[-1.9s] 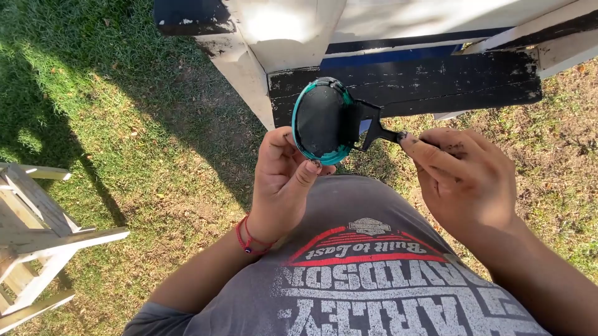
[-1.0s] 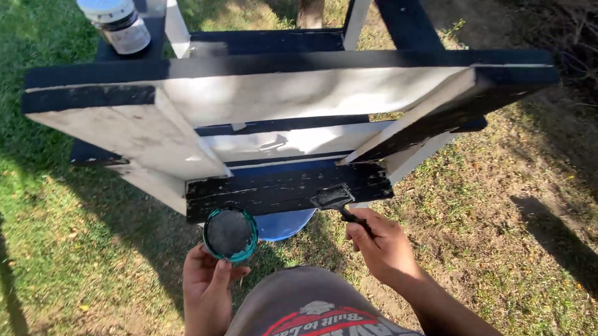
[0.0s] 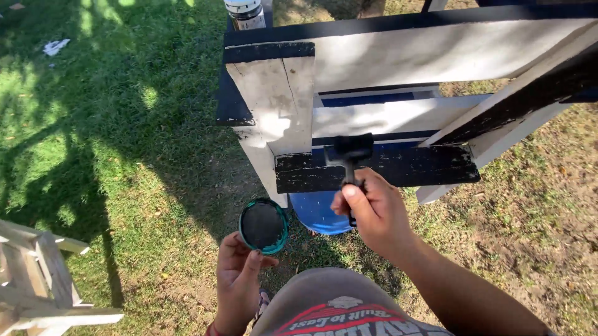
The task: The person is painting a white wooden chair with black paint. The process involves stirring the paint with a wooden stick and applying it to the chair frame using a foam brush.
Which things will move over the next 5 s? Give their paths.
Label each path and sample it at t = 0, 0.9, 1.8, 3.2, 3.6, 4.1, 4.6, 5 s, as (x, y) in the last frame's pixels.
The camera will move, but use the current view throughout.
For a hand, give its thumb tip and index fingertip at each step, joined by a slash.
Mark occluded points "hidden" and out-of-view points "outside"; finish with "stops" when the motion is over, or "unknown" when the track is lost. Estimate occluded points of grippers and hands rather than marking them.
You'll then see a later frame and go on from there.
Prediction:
teal lid holding black paint: (263, 226) (224, 230) (209, 235) (212, 233) (211, 235) (211, 233) (208, 234) (200, 237)
small black paint roller: (349, 166) (291, 113) (298, 102) (278, 105) (270, 99) (269, 103) (245, 121) (245, 105)
left hand: (256, 252)/(250, 237) (212, 250)/(211, 240) (197, 261)/(193, 248) (199, 257)/(197, 244) (200, 258)/(198, 245) (199, 255)/(199, 243) (196, 258)/(196, 244) (189, 262)/(187, 248)
right hand: (348, 187)/(339, 205) (287, 137)/(291, 150) (292, 126)/(292, 136) (272, 127)/(273, 131) (266, 122)/(269, 138) (270, 127)/(267, 130) (245, 141)/(242, 158) (241, 125)/(237, 131)

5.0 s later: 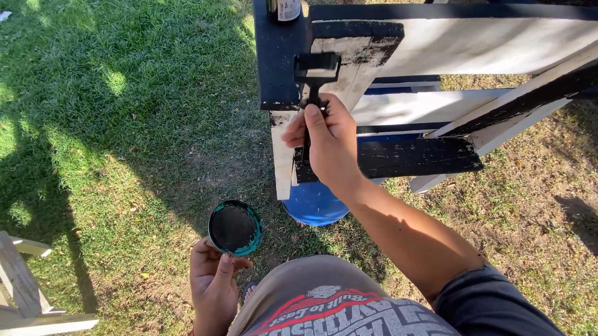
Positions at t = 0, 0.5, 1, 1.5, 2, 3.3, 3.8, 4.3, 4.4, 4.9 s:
teal lid holding black paint: (235, 228) (234, 226) (235, 225) (234, 225) (235, 222) (239, 215) (239, 213) (246, 213) stops
small black paint roller: (315, 86) (308, 94) (312, 90) (321, 77) (321, 78) (382, 54) (358, 57) (376, 59) (376, 59) (350, 62)
left hand: (225, 255)/(221, 240) (225, 253)/(218, 236) (225, 252)/(219, 236) (225, 250)/(221, 235) (225, 247)/(223, 235) (229, 238)/(225, 227) (229, 236)/(225, 225) (234, 235)/(232, 225) stops
right hand: (310, 106)/(301, 113) (305, 114)/(298, 129) (308, 109)/(301, 123) (313, 97)/(306, 114) (315, 99)/(308, 117) (396, 66)/(414, 76) (374, 67)/(391, 80) (392, 71)/(404, 83) (391, 70)/(404, 85) (366, 73)/(382, 88)

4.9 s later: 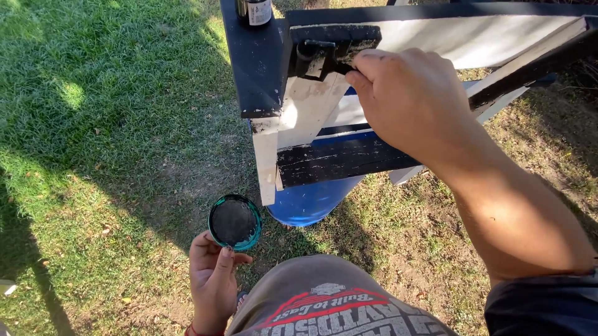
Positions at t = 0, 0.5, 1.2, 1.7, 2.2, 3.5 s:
teal lid holding black paint: (235, 222) (236, 222) (240, 219) (250, 216) (250, 222) (343, 180)
small black paint roller: (333, 63) (353, 64) (321, 63) (356, 59) (390, 59) (406, 257)
left hand: (226, 248)/(220, 235) (226, 246)/(223, 236) (230, 243)/(227, 232) (239, 241)/(236, 230) (238, 246)/(234, 233) (327, 190)/(327, 188)
right hand: (350, 74)/(366, 87) (367, 71)/(374, 75) (344, 71)/(359, 92) (387, 68)/(391, 65) (417, 68)/(437, 91) (425, 258)/(422, 261)

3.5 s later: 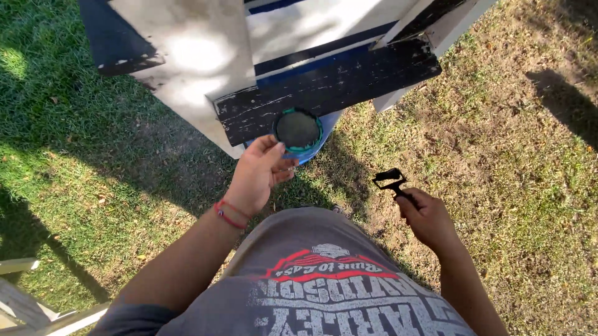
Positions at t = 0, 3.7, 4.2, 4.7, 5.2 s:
teal lid holding black paint: (298, 130) hidden (349, 88) stops
small black paint roller: (396, 188) outside outside hidden hidden
black paint jar: hidden hidden hidden outside (391, 199)
black jar lid: hidden hidden hidden outside (410, 178)
left hand: (279, 146)/(282, 142) (369, 234)/(366, 237) (382, 242)/(381, 245) (552, 94)/(500, 64) (413, 222)/(363, 160)

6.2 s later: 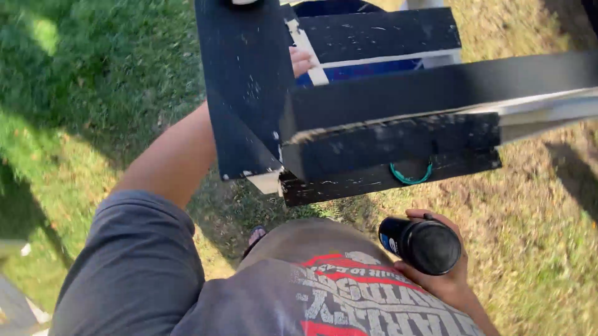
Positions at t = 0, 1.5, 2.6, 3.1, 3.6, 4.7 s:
black paint jar: (407, 240) outside outside (483, 278) (533, 269) (511, 276)
black jar lid: (435, 248) outside outside (533, 289) (530, 260) (368, 185)
wooden stirring stick: (307, 53) (371, 295) (527, 275) (509, 252) (512, 258) outside
left hand: (280, 74)/(296, 55) outside outside (530, 312)/(554, 276) (559, 271)/(515, 250) (375, 195)/(368, 165)
right hand: (398, 264)/(427, 214) outside outside/(481, 332) (472, 296)/(499, 251) (524, 277)/(561, 260) (491, 303)/(521, 248)

